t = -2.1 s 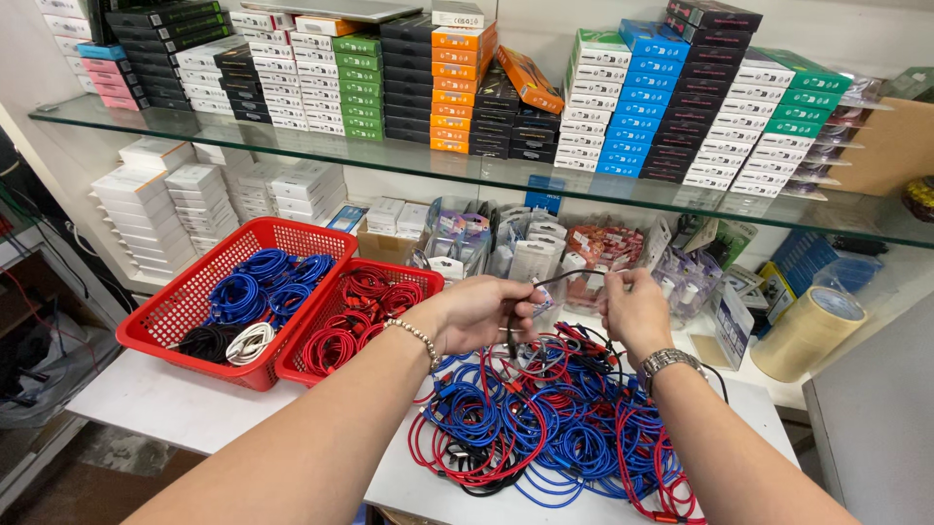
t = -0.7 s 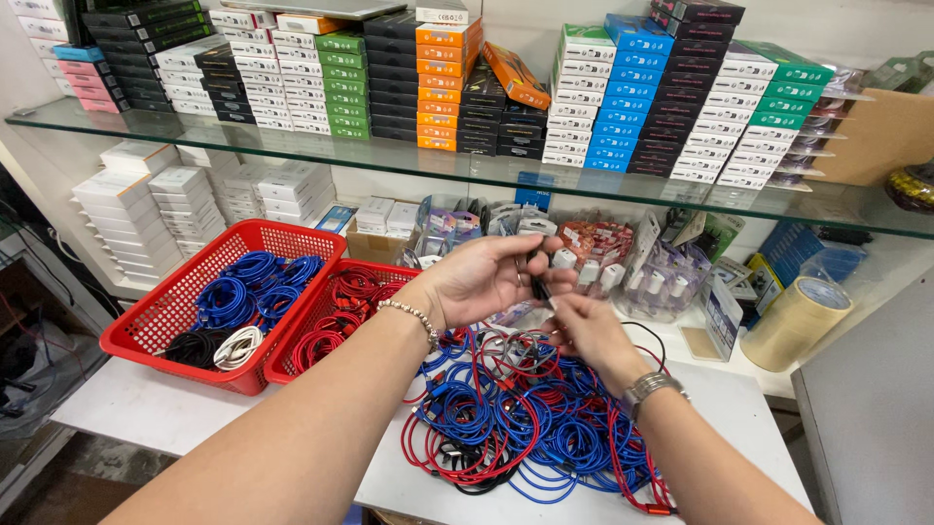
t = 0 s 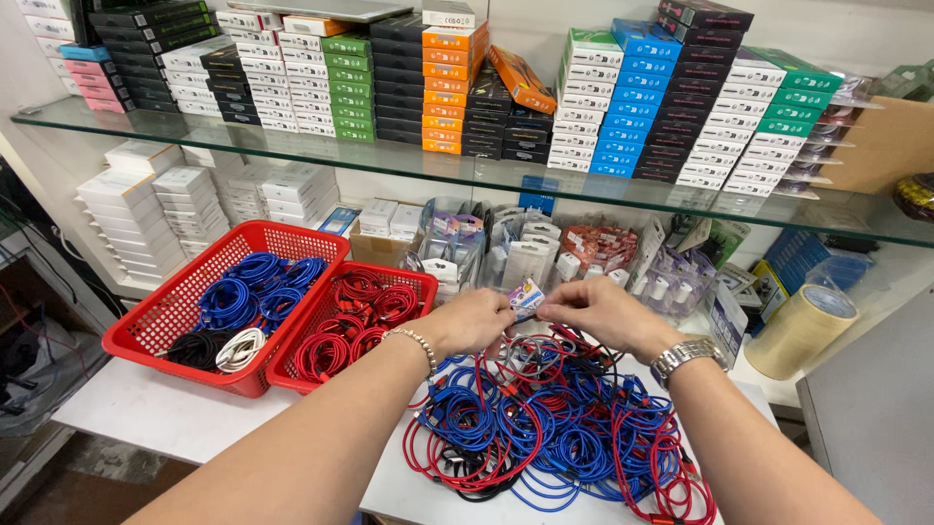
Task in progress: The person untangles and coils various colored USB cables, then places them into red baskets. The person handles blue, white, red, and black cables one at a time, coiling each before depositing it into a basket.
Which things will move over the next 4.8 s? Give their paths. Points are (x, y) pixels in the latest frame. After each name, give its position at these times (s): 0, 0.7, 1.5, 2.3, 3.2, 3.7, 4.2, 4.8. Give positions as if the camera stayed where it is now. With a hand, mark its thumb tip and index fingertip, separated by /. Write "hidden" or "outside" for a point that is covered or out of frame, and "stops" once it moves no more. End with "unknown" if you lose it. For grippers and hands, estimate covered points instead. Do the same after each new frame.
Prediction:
black USB cable: (525, 316) (492, 263) (519, 280) (452, 273) (507, 277) (505, 304) (533, 241) (508, 326)
left hand: (517, 314)/(510, 332) (480, 223)/(494, 223) (506, 247)/(507, 262) (419, 253)/(423, 246) (495, 238)/(523, 245) (497, 296)/(500, 318) (508, 203)/(531, 216) (524, 307)/(524, 341)
right hand: (542, 316)/(541, 320) (506, 332)/(495, 333) (603, 285)/(598, 299) (633, 301)/(626, 323) (525, 281)/(513, 298) (522, 309)/(522, 324) (568, 279)/(557, 283) (554, 311)/(544, 331)

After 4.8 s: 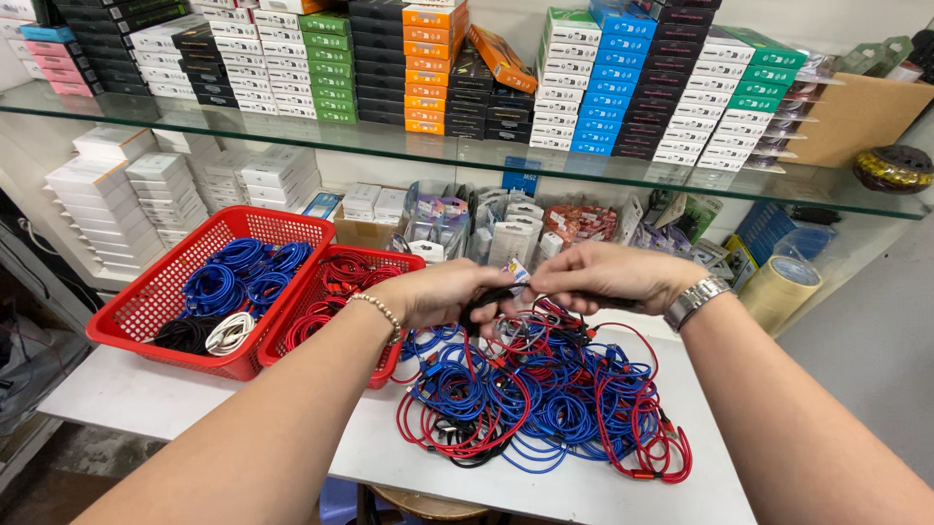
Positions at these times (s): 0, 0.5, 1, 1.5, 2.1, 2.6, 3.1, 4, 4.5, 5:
black USB cable: (493, 299) (506, 269) (516, 269) (537, 265) (525, 255) (523, 250) (535, 257) (556, 274) (514, 299) (459, 267)
left hand: (509, 280)/(510, 313) (502, 227)/(521, 243) (506, 260)/(512, 267) (522, 259)/(528, 265) (522, 252)/(520, 250) (515, 250)/(513, 256) (531, 256)/(525, 254) (542, 274)/(543, 267) (507, 286)/(503, 281) (442, 260)/(440, 258)
right hand: (538, 282)/(528, 302) (540, 257)/(522, 253) (562, 271)/(554, 261) (580, 258)/(547, 269) (546, 273)/(546, 273) (555, 270)/(556, 269) (555, 282)/(567, 288) (574, 270)/(567, 264) (529, 292)/(514, 298) (480, 269)/(476, 259)

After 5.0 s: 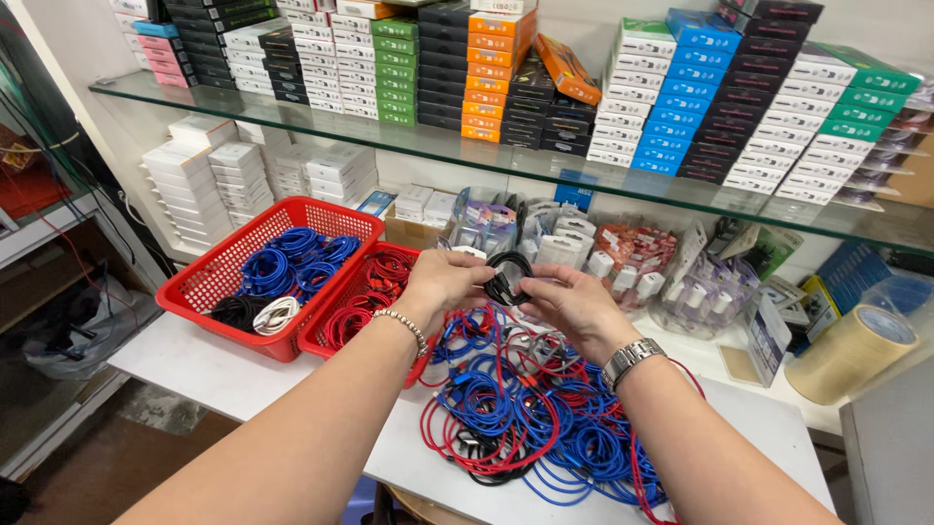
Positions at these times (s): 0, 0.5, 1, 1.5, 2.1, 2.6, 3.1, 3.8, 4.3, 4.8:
black USB cable: (508, 279) (378, 258) (253, 295) (254, 306) (242, 309) stops
black USB cable: (605, 334) (605, 334) (605, 334) (605, 334) (605, 334) (605, 334) (605, 334) (605, 334) (622, 313) (639, 305)
left hand: (492, 270)/(490, 268) (350, 249)/(349, 249) (224, 283)/(220, 278) (212, 290)/(218, 288) (284, 253)/(281, 255) (455, 279)/(451, 270) (544, 334)/(533, 320) (550, 343)/(543, 341) (607, 334)/(615, 327) (657, 266)/(676, 271)
right hand: (529, 283)/(526, 272) (393, 259)/(397, 251) (261, 282)/(267, 278) (242, 301)/(254, 296) (289, 273)/(297, 274) (451, 298)/(446, 304) (586, 341)/(576, 340) (612, 354)/(605, 358) (641, 272)/(619, 263) (688, 323)/(650, 335)

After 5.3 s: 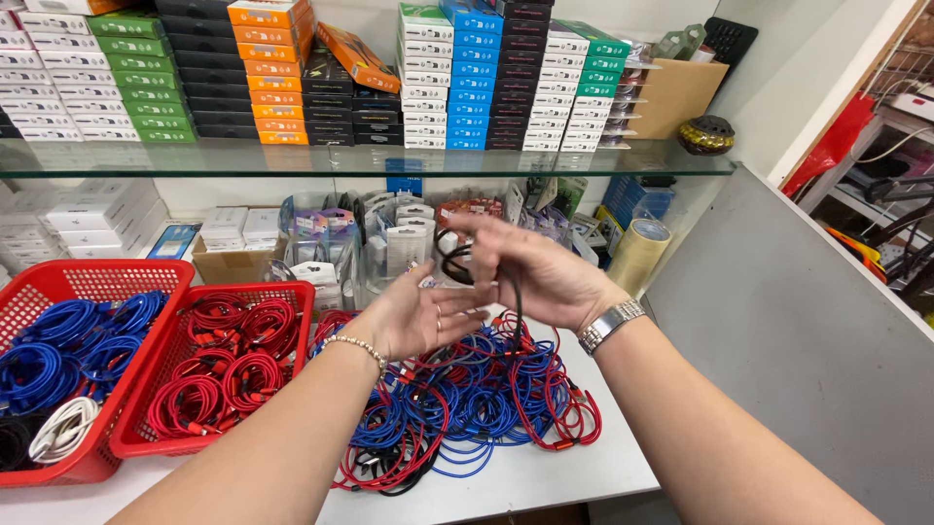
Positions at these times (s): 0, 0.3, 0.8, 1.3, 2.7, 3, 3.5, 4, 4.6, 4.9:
black USB cable: (470, 265) (441, 279) (434, 285) (397, 301) (389, 237) (389, 258) (363, 268) (395, 257) (359, 273) (334, 294)
left hand: (432, 261)/(469, 290) (416, 252)/(427, 253) (396, 264)/(404, 268) (393, 270)/(396, 270) (313, 239)/(328, 249) (413, 282)/(412, 292) (352, 260)/(356, 267) (289, 280)/(296, 280) (317, 263)/(325, 259) (324, 301)/(325, 300)
right hand: (492, 236)/(456, 226) (503, 311)/(489, 307) (500, 264)/(487, 277) (438, 290)/(443, 267) (461, 259)/(460, 270) (409, 259)/(395, 266) (417, 290)/(407, 301) (501, 224)/(496, 241) (405, 300)/(397, 315) (469, 294)/(465, 285)

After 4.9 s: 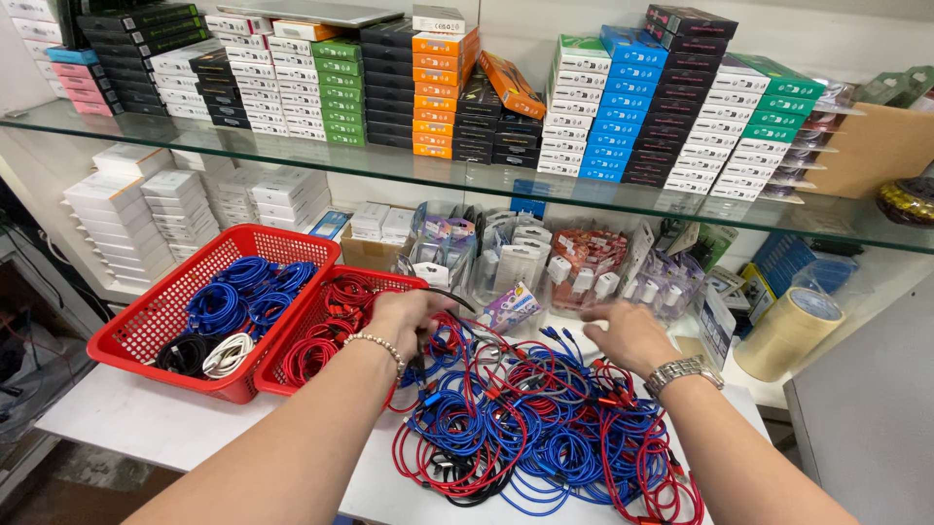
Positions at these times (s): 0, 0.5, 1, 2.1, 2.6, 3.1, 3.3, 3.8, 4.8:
black USB cable: (450, 298) (497, 323) (560, 278) (586, 267) (587, 255) (500, 315) (548, 326) (545, 281) (491, 317)
left hand: (443, 304)/(444, 303) (488, 278)/(506, 296) (482, 277)/(496, 299) (506, 277)/(514, 307) (522, 265)/(541, 284) (508, 269)/(520, 280) (521, 329)/(514, 353) (442, 283)/(437, 289) (480, 266)/(483, 262)
right hand: (583, 329)/(580, 318) (527, 323)/(521, 322) (596, 349)/(596, 295) (654, 253)/(645, 259) (656, 274)/(650, 271) (512, 336)/(504, 337) (582, 318)/(580, 316) (661, 291)/(663, 307) (531, 370)/(520, 375)

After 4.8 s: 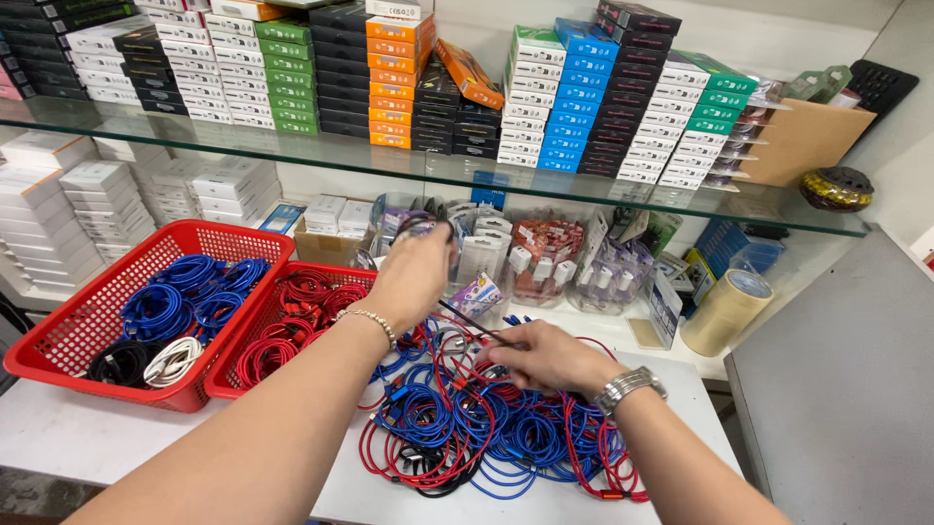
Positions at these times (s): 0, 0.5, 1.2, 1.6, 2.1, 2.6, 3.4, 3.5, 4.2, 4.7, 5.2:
black USB cable: (452, 306) (518, 276) (490, 268) (523, 302) (463, 276) (477, 328) (456, 305) (460, 300) (493, 296) (477, 299) (480, 300)
left hand: (440, 255)/(443, 251) (461, 287)/(460, 306) (402, 277)/(406, 298) (426, 313)/(420, 332) (435, 238)/(441, 242) (478, 312)/(475, 332) (460, 259)/(476, 262) (452, 255)/(465, 254) (482, 254)/(491, 280) (493, 292)/(477, 302) (475, 261)/(473, 284)
right hand: (493, 356)/(482, 362) (606, 286)/(587, 278) (587, 262)/(564, 285) (630, 287)/(631, 310) (502, 309)/(481, 324) (487, 333)/(485, 346) (472, 373)/(447, 363) (473, 380)/(448, 379) (548, 296)/(540, 305) (480, 366)/(475, 378) (500, 280)/(475, 282)

